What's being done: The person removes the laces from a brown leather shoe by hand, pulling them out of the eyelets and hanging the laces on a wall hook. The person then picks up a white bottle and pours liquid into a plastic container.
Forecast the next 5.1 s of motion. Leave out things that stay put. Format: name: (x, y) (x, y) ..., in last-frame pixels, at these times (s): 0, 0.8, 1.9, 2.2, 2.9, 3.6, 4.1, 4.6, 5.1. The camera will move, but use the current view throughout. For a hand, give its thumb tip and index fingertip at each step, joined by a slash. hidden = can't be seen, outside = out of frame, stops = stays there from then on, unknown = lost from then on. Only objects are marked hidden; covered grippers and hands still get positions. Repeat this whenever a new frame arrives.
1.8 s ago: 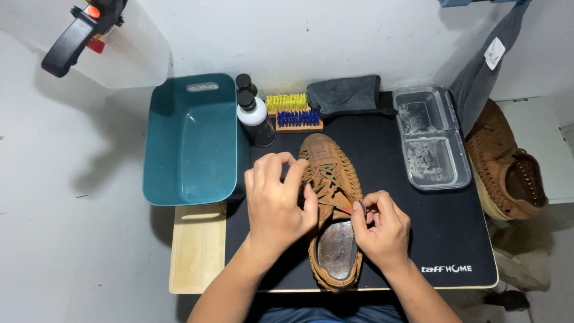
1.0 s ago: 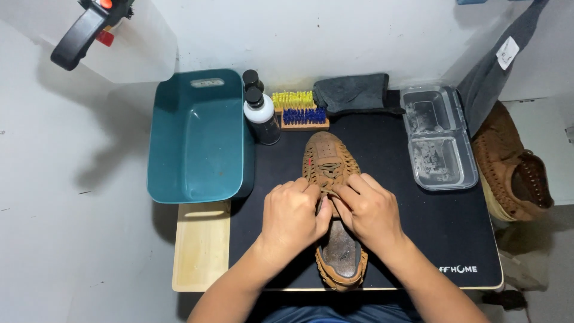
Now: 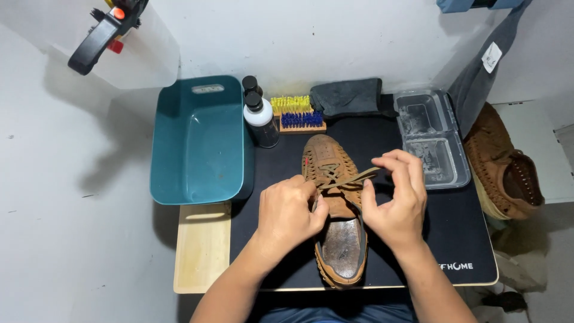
brown shoelace with red tips: (336, 181) (329, 179) (345, 183) (354, 194) (351, 185) (345, 178) (348, 182) (326, 178) (325, 176)
left hand: (318, 201)/(310, 206) (317, 202)/(309, 207) (311, 196)/(300, 208) (327, 187)/(311, 194) (339, 185)/(340, 185) (336, 179)/(336, 183) (341, 182)/(345, 165) (276, 165)/(278, 171) (344, 191)/(342, 187)
right hand: (372, 179)/(375, 163) (329, 189)/(332, 190) (383, 200)/(385, 204) (345, 314)/(338, 298) (368, 199)/(371, 205) stops

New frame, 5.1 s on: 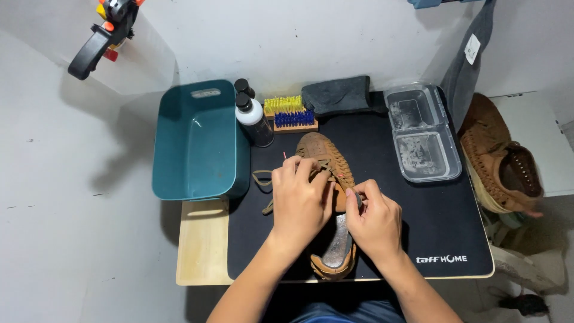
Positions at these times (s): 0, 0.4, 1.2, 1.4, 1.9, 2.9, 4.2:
brown shoelace with red tips: (309, 169) (316, 169) (293, 175) (293, 174) (294, 173) (302, 171) (327, 172)
left hand: (329, 183)/(325, 179) (310, 184)/(305, 184) (310, 206)/(301, 200) (297, 198)/(294, 201) stops
right hand: (352, 192)/(355, 198) (353, 192)/(356, 200) (327, 178)/(321, 175) (321, 177)/(319, 178) (320, 184)/(320, 178) (331, 160)/(337, 167) (384, 147)/(384, 155)

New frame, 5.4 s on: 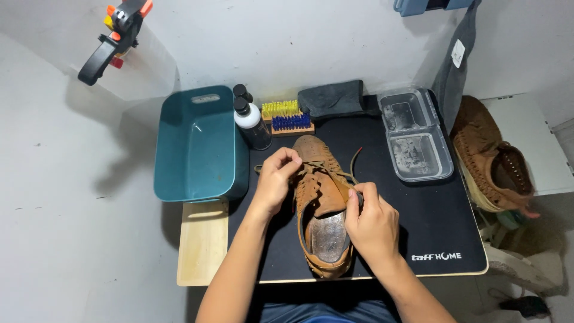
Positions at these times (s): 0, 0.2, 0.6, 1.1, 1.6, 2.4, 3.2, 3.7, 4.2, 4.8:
brown shoelace with red tips: (317, 168) (319, 169) (323, 172) (313, 168) (326, 166) (318, 168) (299, 173) (301, 174) (284, 187) (268, 184)
left hand: (300, 162)/(301, 165) (319, 173)/(314, 160) (314, 173)/(311, 174) (282, 163)/(284, 165) (313, 168)/(312, 170) (312, 172)/(310, 159) (282, 173)/(283, 177) (315, 179)/(311, 179) (293, 245)/(296, 223) (316, 212)/(305, 188)
right hand: (352, 193)/(355, 195) (347, 194)/(350, 194) (347, 194)/(349, 196) (352, 193)/(354, 195) (351, 193)/(353, 195) (351, 192)/(352, 196) (347, 192)/(349, 196) (346, 192)/(349, 197) (345, 191)/(349, 194) (317, 188)/(313, 180)

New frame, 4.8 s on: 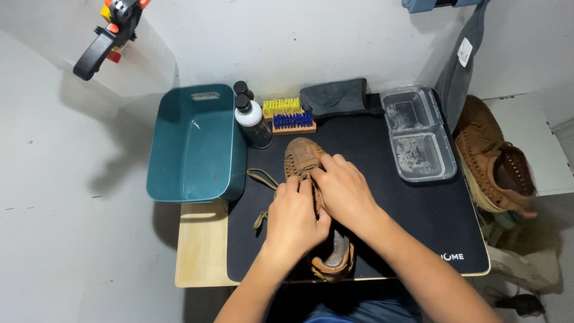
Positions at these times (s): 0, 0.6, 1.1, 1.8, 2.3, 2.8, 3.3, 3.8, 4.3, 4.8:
brown shoelace with red tips: (271, 183) (282, 180) (297, 172) (311, 167) (304, 174) (323, 167) (309, 172) (321, 167) (338, 164) (331, 165)
left hand: (321, 212)/(309, 187) (287, 197)/(293, 189) (291, 197)/(294, 190) (289, 196)/(294, 188) (292, 196)/(296, 188) (294, 195)/(297, 187) (290, 195)/(295, 187) (316, 179)/(310, 171) (317, 169)/(316, 172) (309, 168)/(304, 170)
right hand: (321, 187)/(317, 179) (310, 183)/(310, 176) (335, 168)/(326, 161) (377, 141)/(370, 141) (319, 175)/(326, 175) (374, 142)/(376, 126) (338, 180)/(341, 181) (342, 211)/(351, 198) (355, 197)/(359, 195) (358, 196)/(363, 197)

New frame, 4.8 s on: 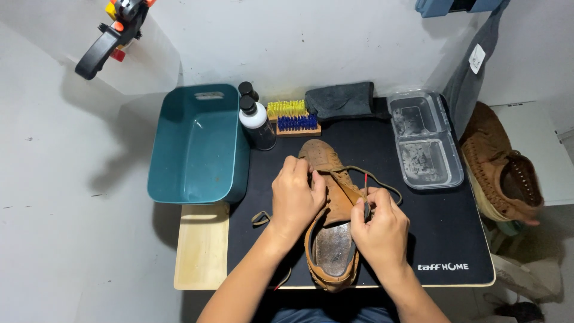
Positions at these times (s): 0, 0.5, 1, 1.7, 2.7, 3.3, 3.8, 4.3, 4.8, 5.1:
brown shoelace with red tips: (336, 170) (337, 170) (334, 171) (330, 170) (326, 174) (313, 167) (333, 166) (313, 162) (330, 167) (322, 164)
left hand: (314, 173)/(308, 175) (314, 173)/(317, 179) (317, 171)/(315, 174) (318, 169)/(316, 175) (319, 177)/(319, 177) (285, 163)/(282, 165) (323, 168)/(321, 168) (278, 160)/(279, 158) (327, 168)/(326, 169) (314, 162)/(312, 161)
right hand: (363, 203)/(368, 205) (361, 202)/(366, 205) (362, 203)/(366, 204) (356, 202)/(363, 204) (334, 191)/(342, 185) (349, 182)/(360, 187) (345, 182)/(355, 186) (349, 180)/(358, 186) (345, 182)/(356, 187) (349, 179)/(360, 186)

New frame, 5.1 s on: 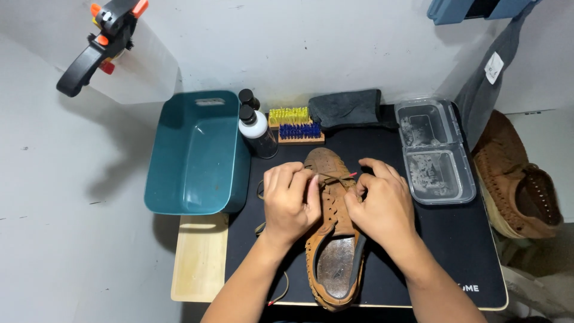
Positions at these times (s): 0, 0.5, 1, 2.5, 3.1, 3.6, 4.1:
brown shoelace with red tips: (323, 179) (322, 183) (272, 188) (316, 207) (311, 203) (313, 201) (343, 181)
left hand: (314, 176)/(312, 176) (322, 186)/(321, 174) (324, 184)/(325, 185) (334, 208)/(327, 210) (314, 199)/(308, 199) (306, 192)/(319, 189) (317, 184)/(310, 177)
right hand: (351, 193)/(363, 200) (346, 192)/(353, 192) (343, 189)/(340, 183) (331, 199)/(329, 175) (330, 195)/(327, 191) (339, 180)/(333, 178) (413, 156)/(390, 171)

